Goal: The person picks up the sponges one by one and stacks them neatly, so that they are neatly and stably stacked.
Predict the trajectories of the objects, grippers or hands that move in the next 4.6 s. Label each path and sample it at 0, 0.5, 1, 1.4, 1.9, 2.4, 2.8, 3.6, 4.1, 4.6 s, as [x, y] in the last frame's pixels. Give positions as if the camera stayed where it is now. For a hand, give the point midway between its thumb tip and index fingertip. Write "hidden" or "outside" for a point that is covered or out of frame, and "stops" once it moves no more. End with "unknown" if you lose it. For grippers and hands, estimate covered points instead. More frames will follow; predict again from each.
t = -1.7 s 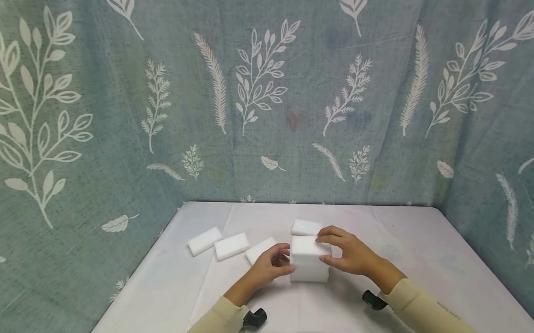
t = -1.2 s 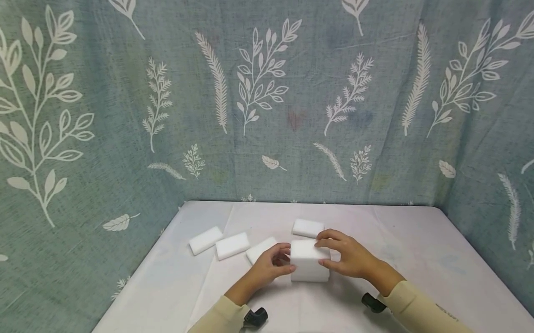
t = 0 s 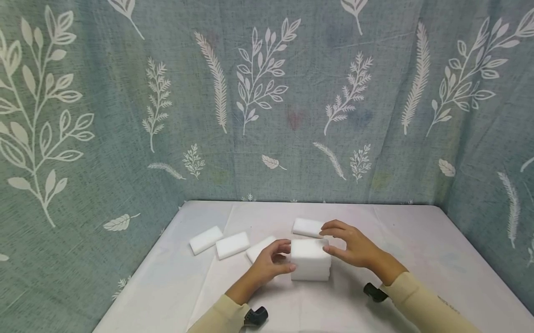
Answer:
white rectangular sponge: [309, 228] [309, 228] [309, 228] [308, 227] [308, 227] [308, 228] [312, 227] [323, 225] [327, 222] [328, 223]
right hand: [311, 242] [313, 229] [309, 229] [303, 228] [302, 228] [301, 231] [306, 231] [318, 229] [323, 227] [324, 229]

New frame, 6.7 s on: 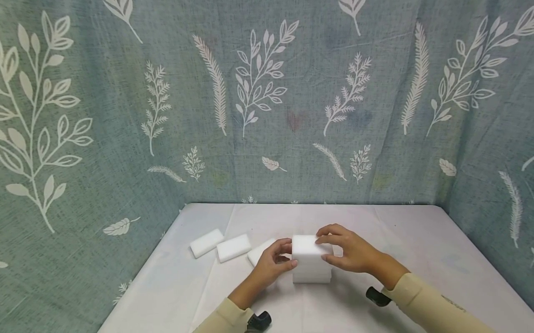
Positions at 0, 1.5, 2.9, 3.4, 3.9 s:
left hand: [286, 250] [286, 250] [281, 251] [264, 249] [253, 251]

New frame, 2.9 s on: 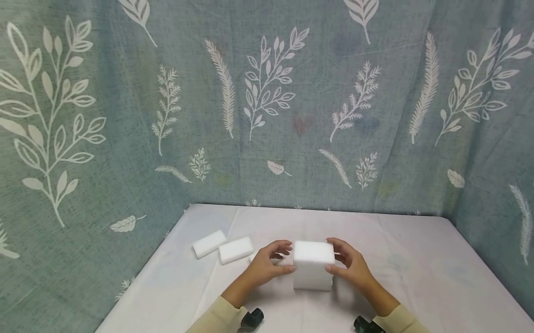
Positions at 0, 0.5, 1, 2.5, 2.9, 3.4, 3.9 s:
white rectangular sponge: [254, 257] [254, 257] [272, 256] [273, 247] [279, 241] [286, 231] [297, 231]
left hand: [283, 255] [266, 252] [256, 253] [255, 249] [259, 239] [264, 231] [273, 231]

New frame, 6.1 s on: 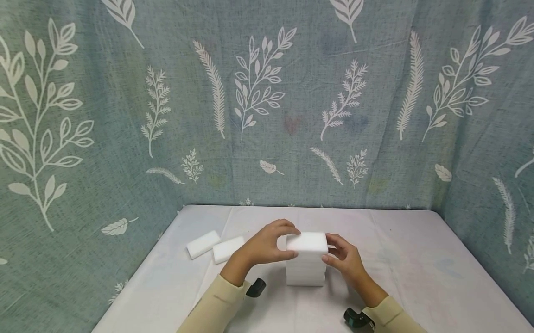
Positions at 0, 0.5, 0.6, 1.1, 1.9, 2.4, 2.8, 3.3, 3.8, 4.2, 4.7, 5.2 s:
white rectangular sponge: [229, 249] [229, 249] [229, 249] [229, 249] [229, 249] [229, 249] [231, 250] [232, 251] [240, 245] [248, 241] [261, 232] [270, 232]
left hand: [289, 244] [289, 245] [289, 245] [289, 246] [258, 245] [229, 245] [219, 247] [216, 249] [227, 240] [238, 233] [250, 227] [260, 228]

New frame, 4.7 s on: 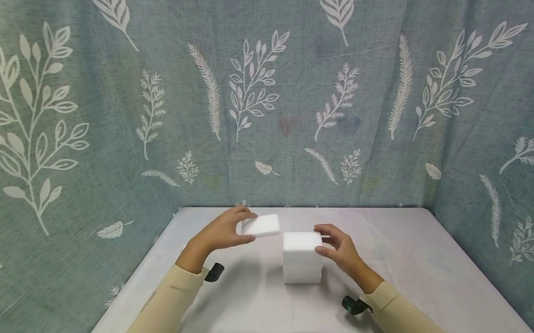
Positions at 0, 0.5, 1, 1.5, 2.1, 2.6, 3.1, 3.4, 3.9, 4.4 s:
white rectangular sponge: [260, 226] [271, 226] [283, 230] [293, 231] [300, 234] [302, 235] stops
left hand: [247, 227] [257, 227] [269, 231] [278, 232] [285, 236] stops

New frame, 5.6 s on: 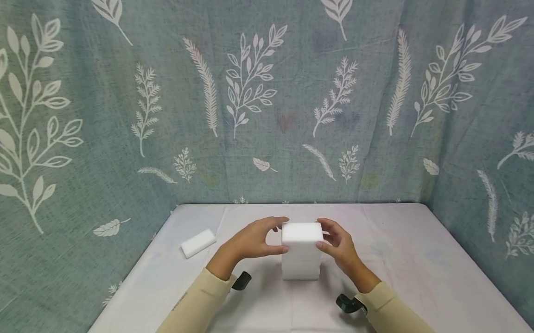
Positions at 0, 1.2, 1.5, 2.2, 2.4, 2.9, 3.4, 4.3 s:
white rectangular sponge: [198, 243] [198, 243] [204, 239] [200, 242] [199, 243] [205, 242] [215, 239] [241, 225]
left hand: [278, 234] [198, 238] [192, 240] [182, 245] [183, 244] [190, 243] [202, 239] [226, 225]

